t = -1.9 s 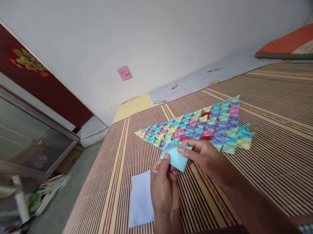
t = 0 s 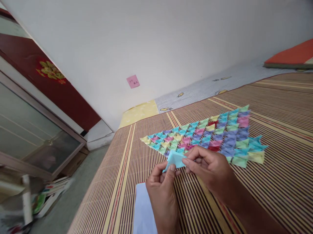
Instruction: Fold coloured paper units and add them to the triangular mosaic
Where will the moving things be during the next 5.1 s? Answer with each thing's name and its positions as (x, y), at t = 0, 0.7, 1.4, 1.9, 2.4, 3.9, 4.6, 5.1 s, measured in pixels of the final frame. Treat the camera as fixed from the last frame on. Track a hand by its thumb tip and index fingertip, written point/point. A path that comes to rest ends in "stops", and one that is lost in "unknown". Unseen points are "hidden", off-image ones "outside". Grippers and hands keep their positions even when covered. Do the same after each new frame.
light blue folded paper: (175, 160) (173, 162) (183, 166) (184, 175) (179, 164) (182, 166) stops
left hand: (175, 164)/(173, 164) (170, 163)/(168, 169) (180, 163)/(174, 165) (194, 171)/(194, 175) (181, 166)/(180, 167) (176, 162)/(175, 165) (182, 166)/(179, 166) (176, 166)/(178, 165)
right hand: (183, 159)/(188, 167) (182, 161)/(189, 171) (183, 157)/(187, 166) (183, 165)/(187, 172) (182, 162)/(186, 168) (184, 163)/(185, 166) (189, 161)/(181, 162) (189, 161)/(184, 161)

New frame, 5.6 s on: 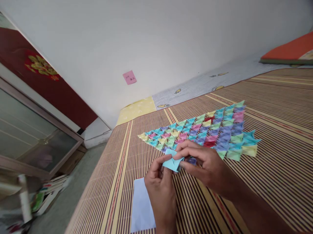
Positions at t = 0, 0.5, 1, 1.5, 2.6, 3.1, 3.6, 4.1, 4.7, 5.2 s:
light blue folded paper: (173, 161) (176, 156) (176, 160) (177, 161) (190, 165) (177, 151) (174, 158) (170, 153) (172, 156) (172, 160)
left hand: (172, 160)/(170, 157) (176, 160)/(174, 158) (171, 159)/(170, 161) (174, 159)/(171, 162) (182, 160)/(182, 167) (176, 159)/(174, 161) (172, 159)/(172, 157) (169, 159)/(168, 157) (167, 159)/(165, 160) (171, 159)/(166, 155)
right hand: (180, 160)/(176, 162) (183, 153)/(181, 157) (180, 155)/(184, 163) (181, 155)/(184, 161) (183, 150)/(186, 159) (181, 155)/(185, 163) (185, 154)/(176, 160) (178, 156)/(174, 161) (178, 156)/(182, 164) (178, 158)/(184, 165)

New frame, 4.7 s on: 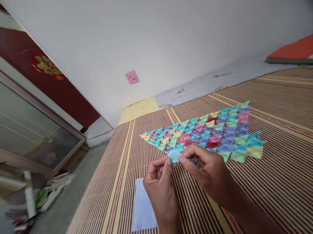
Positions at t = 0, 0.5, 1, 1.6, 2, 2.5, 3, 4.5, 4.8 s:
light blue folded paper: (175, 156) (175, 160) (177, 164) (177, 161) (173, 158) (175, 162) (177, 163) (175, 159) (173, 156)
left hand: (170, 158)/(168, 159) (174, 159)/(169, 155) (175, 160)/(174, 163) (174, 159)/(171, 163) (168, 158)/(165, 160) (170, 159)/(167, 159) (172, 159)/(170, 158) (171, 159)/(169, 157) (170, 159)/(167, 159)
right hand: (181, 156)/(185, 164) (181, 158)/(187, 165) (181, 155)/(186, 167) (177, 162)/(190, 171) (176, 167)/(189, 177) (177, 162)/(182, 168) (179, 161)/(180, 165) (181, 161)/(176, 158) (181, 158)/(177, 160)

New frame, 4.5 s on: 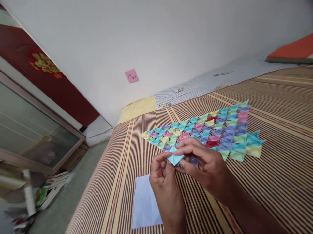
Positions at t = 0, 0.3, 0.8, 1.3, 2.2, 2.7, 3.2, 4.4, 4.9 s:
light blue folded paper: (175, 157) (173, 154) (176, 157) (176, 158) (181, 163) (180, 153) (177, 159) (175, 154) (175, 156)
left hand: (171, 158)/(169, 156) (170, 158)/(167, 158) (172, 157)/(173, 160) (173, 157)/(172, 162) (176, 158)/(177, 161) (178, 159)/(177, 162) (178, 161)/(174, 158) (171, 158)/(171, 158) (173, 158)/(168, 158)
right hand: (180, 159)/(175, 157) (181, 156)/(177, 158) (181, 154)/(181, 162) (182, 156)/(184, 163) (180, 157)/(184, 165) (180, 156)/(184, 164) (179, 158)/(186, 168) (181, 155)/(183, 161) (180, 157)/(184, 164)

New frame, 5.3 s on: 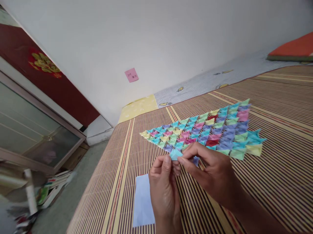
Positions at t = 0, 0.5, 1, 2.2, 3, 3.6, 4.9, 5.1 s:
light blue folded paper: (175, 155) (175, 156) (175, 157) (180, 165) (177, 159) (173, 157) (210, 133) (219, 128)
left hand: (170, 156)/(170, 161) (172, 157)/(174, 163) (171, 158)/(174, 168) (176, 160)/(176, 162) (172, 155)/(173, 152) (168, 153)/(168, 149) (160, 151)/(162, 148) (161, 152)/(162, 149)
right hand: (182, 156)/(186, 165) (178, 158)/(184, 164) (179, 161)/(186, 174) (181, 157)/(182, 165) (183, 156)/(182, 163) (186, 154)/(182, 157) (220, 131)/(212, 132) (236, 126)/(228, 128)

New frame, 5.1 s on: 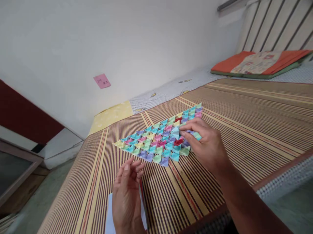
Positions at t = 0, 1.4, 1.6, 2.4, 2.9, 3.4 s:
left hand: (129, 164)/(132, 160) (138, 160)/(138, 157) (139, 160)/(138, 157) (138, 160)/(139, 157) (117, 167)/(114, 182) (98, 175)/(98, 192)
right hand: (185, 130)/(180, 132) (199, 121)/(200, 120) (198, 121)/(200, 120) (199, 118)/(201, 118) (217, 164)/(223, 173) (209, 173)/(216, 181)

